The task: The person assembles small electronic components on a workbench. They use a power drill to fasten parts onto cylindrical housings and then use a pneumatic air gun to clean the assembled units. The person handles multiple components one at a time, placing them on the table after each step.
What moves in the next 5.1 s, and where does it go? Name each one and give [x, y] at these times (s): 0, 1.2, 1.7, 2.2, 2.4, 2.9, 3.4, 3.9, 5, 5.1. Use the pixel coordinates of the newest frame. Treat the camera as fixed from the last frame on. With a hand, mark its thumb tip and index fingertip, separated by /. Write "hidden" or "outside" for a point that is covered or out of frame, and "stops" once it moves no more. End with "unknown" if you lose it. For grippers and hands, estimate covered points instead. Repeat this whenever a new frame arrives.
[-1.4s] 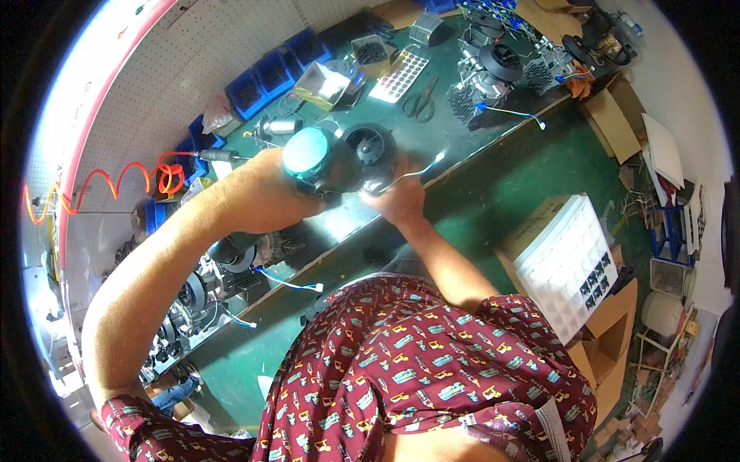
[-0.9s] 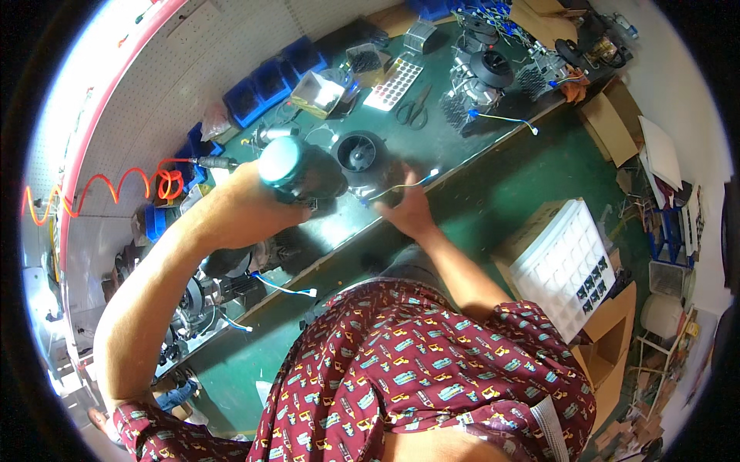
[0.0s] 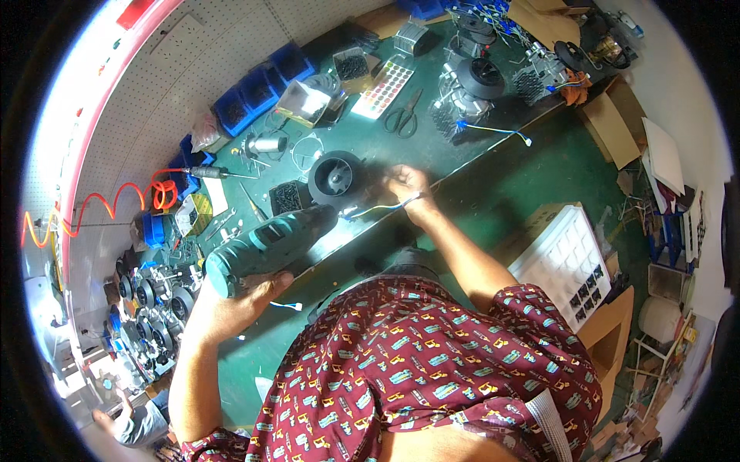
teal cordless drill: [268, 247] [302, 238] [312, 194] [322, 195] [292, 186] [226, 288] [271, 306] [279, 319] [261, 240] [266, 220]
metal blower assembly with black fan: [341, 185] [347, 186] [363, 189] [347, 194] [341, 192] [326, 187] [326, 187] [326, 187] [366, 179] [367, 179]
left hand: [286, 280]/[287, 242] [298, 265]/[288, 244] [300, 233]/[300, 203] [307, 231]/[307, 203] [301, 225]/[308, 185] [258, 308]/[239, 280] [297, 325]/[288, 308] [300, 330]/[292, 320] [291, 260]/[280, 226] [289, 251]/[281, 219]
right hand: [383, 179]/[383, 173] [365, 202]/[368, 193] [366, 204]/[370, 193] [371, 202]/[374, 192] [399, 193]/[395, 186] [387, 228]/[383, 227] [371, 203]/[367, 203] [366, 200]/[362, 207] [416, 197]/[425, 178] [410, 194]/[422, 167]

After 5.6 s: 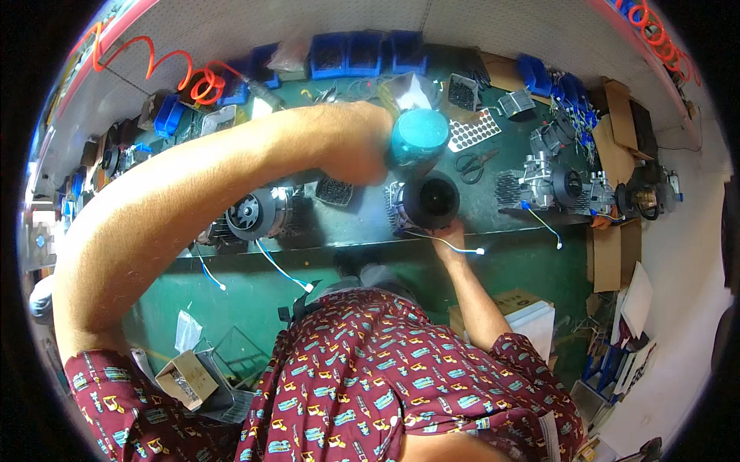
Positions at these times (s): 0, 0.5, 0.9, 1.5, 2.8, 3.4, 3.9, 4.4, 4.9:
teal cordless drill: [417, 141] [426, 140] [282, 115] [206, 280] [216, 149] [219, 152] [228, 156] [231, 158] [152, 210]
metal blower assembly with black fan: [425, 202] [423, 202] [441, 190] stops
metal blower assembly with black fan: [261, 213] [261, 213] [261, 213] [261, 213] [274, 203] stops
left hand: [369, 173]/[379, 155] [377, 174]/[378, 154] [305, 169]/[306, 132] [226, 308]/[226, 293] [217, 189]/[229, 157] [216, 192]/[233, 159] [227, 192]/[238, 161] [227, 192]/[239, 158] [172, 248]/[172, 216]
right hand: [426, 221]/[431, 212] [426, 220]/[431, 207] [447, 249]/[445, 242] [345, 233]/[342, 226] [306, 190]/[295, 177] [292, 199]/[300, 194] [296, 201]/[299, 196] [297, 198]/[300, 193] [348, 229]/[347, 220]

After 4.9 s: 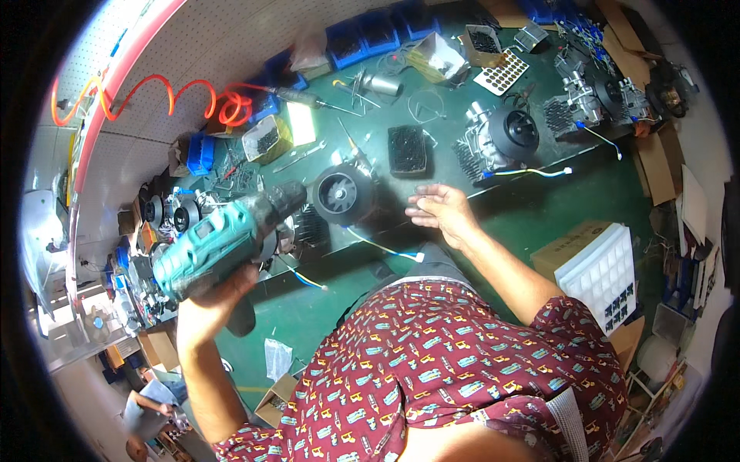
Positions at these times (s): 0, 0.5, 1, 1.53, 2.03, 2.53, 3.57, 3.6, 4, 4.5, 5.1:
teal cordless drill: [217, 246] [254, 316] [270, 327] [283, 292] [278, 206] [286, 193] [276, 188] [274, 190] [261, 201] [259, 228] [246, 257]
metal blower assembly with black fan: [346, 194] [346, 194] [346, 194] [346, 194] [359, 185] [358, 186] [354, 189] stops
left hand: [252, 276]/[241, 245] [280, 334]/[273, 317] [282, 334]/[275, 323] [292, 306]/[287, 291] [280, 248]/[288, 211] [284, 240]/[293, 203] [285, 236]/[294, 195] [286, 237]/[293, 196] [289, 236]/[279, 229] [281, 275]/[283, 247] [267, 300]/[263, 257]
right hand: [421, 202]/[417, 193] [372, 229]/[368, 224] [360, 229]/[352, 230] [353, 214]/[346, 214] [397, 193]/[403, 185] [395, 196]/[402, 188] [387, 199]/[389, 188] [386, 200]/[388, 188] [373, 217]/[382, 210] [384, 215]/[393, 207] [423, 161]/[419, 155]

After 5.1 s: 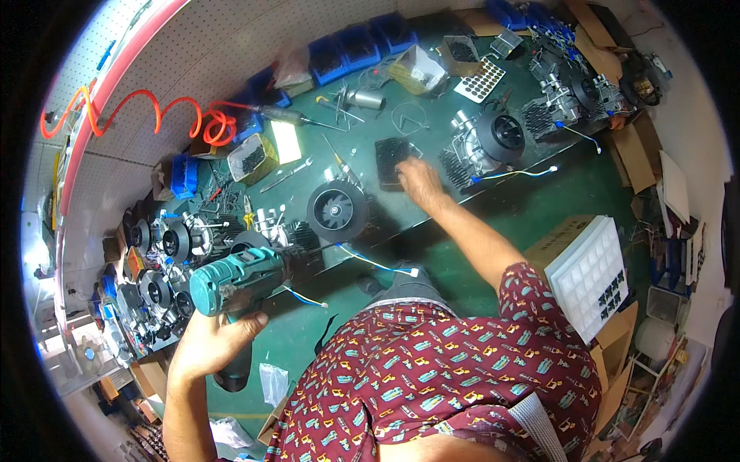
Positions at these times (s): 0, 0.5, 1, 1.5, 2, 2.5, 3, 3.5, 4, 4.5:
teal cordless drill: [238, 283] [236, 319] [246, 320] [248, 316] [263, 306] [282, 289] [287, 280] [318, 235] [327, 252] [234, 275]
left hand: [263, 326]/[255, 282] [259, 358]/[252, 329] [265, 347]/[266, 337] [268, 343]/[266, 326] [281, 333]/[278, 313] [298, 318]/[297, 297] [302, 309]/[308, 278] [302, 267]/[300, 252] [314, 286]/[309, 269] [269, 306]/[261, 277]
right hand: [404, 175]/[400, 169] [405, 159]/[407, 149] [382, 218]/[383, 225] [376, 212]/[383, 217] [373, 214]/[379, 219] [367, 228]/[373, 216] [367, 228]/[371, 221] [367, 230]/[371, 224] [369, 232]/[373, 225] [408, 166]/[404, 165]

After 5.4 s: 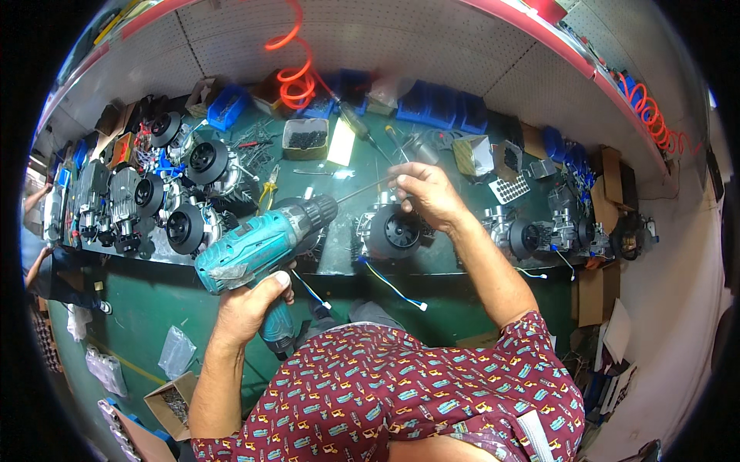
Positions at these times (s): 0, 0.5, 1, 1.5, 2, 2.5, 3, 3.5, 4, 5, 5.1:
teal cordless drill: [257, 246] [254, 266] [281, 196] [307, 192] [382, 173] [356, 189] [297, 177] [217, 243] [196, 228] stops
metal blower assembly with black fan: [391, 230] [391, 230] [391, 230] [383, 234] [386, 233] [387, 232] [411, 234] stops
left hand: [282, 278]/[282, 257] [272, 295]/[264, 269] [294, 237]/[295, 204] [302, 236]/[310, 205] [341, 213]/[342, 193] [322, 220]/[318, 202] [311, 222]/[313, 185] [247, 277]/[234, 267] [212, 267]/[210, 237] [216, 277]/[219, 249] [213, 278]/[216, 250]
right hand: [399, 179]/[390, 174] [398, 192]/[388, 190] [374, 202]/[364, 202] [370, 209]/[361, 213] [384, 207]/[374, 205] [373, 204]/[363, 201] [409, 221]/[410, 208] [416, 215]/[419, 211] [481, 196]/[476, 196] [384, 217]/[374, 215] [382, 215]/[372, 214]

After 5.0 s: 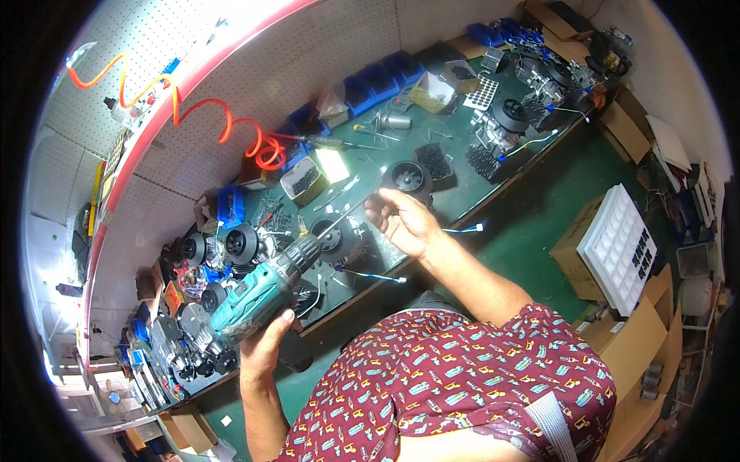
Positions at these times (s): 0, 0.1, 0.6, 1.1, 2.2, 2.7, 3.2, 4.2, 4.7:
teal cordless drill: [257, 298] [256, 297] [247, 299] [267, 218] [290, 189] [294, 192] [298, 185] [303, 189] [288, 190]
left hand: [290, 317]/[282, 297] [289, 319]/[280, 299] [274, 321]/[270, 306] [285, 252]/[289, 219] [295, 221]/[293, 209] [295, 223]/[303, 200] [301, 218]/[311, 192] [301, 221]/[312, 193] [294, 225]/[301, 204]
right hand: [386, 189]/[378, 194] [385, 190]/[377, 195] [376, 209]/[371, 210] [364, 228]/[353, 220] [352, 240]/[350, 230] stops

